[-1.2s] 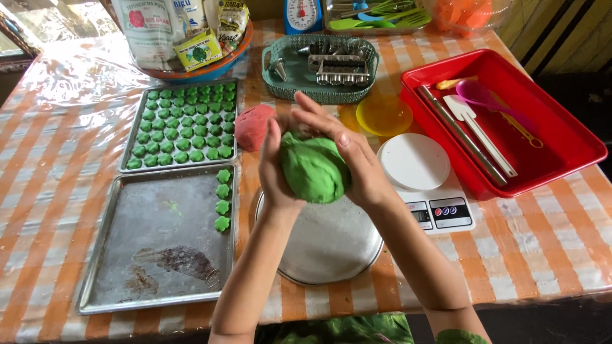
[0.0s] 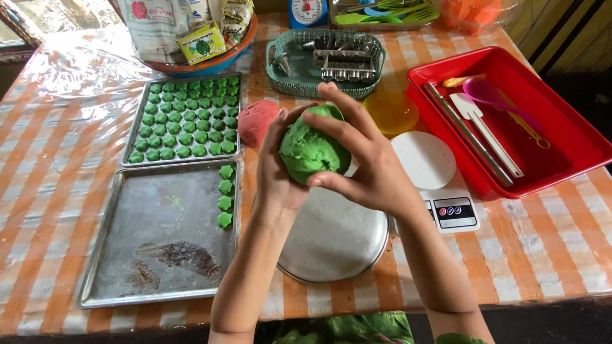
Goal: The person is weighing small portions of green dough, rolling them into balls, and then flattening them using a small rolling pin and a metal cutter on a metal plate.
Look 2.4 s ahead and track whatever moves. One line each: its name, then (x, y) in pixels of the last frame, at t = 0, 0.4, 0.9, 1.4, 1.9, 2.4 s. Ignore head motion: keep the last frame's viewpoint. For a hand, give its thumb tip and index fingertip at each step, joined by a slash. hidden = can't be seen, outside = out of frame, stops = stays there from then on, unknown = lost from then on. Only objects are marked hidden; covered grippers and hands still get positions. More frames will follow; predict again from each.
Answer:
large ball of green dough: (315, 148) (310, 143) (323, 162) (313, 174) (314, 176) (340, 162)
left hand: (283, 112)/(312, 107) (304, 146)/(311, 102) (303, 129)/(313, 134) (301, 139)/(315, 150) (285, 133)/(299, 102) (371, 163)/(353, 137)
right hand: (311, 183)/(307, 117) (336, 133)/(320, 113) (354, 115)/(358, 111) (340, 128)/(328, 141) (329, 124)/(308, 120) (357, 107)/(342, 134)

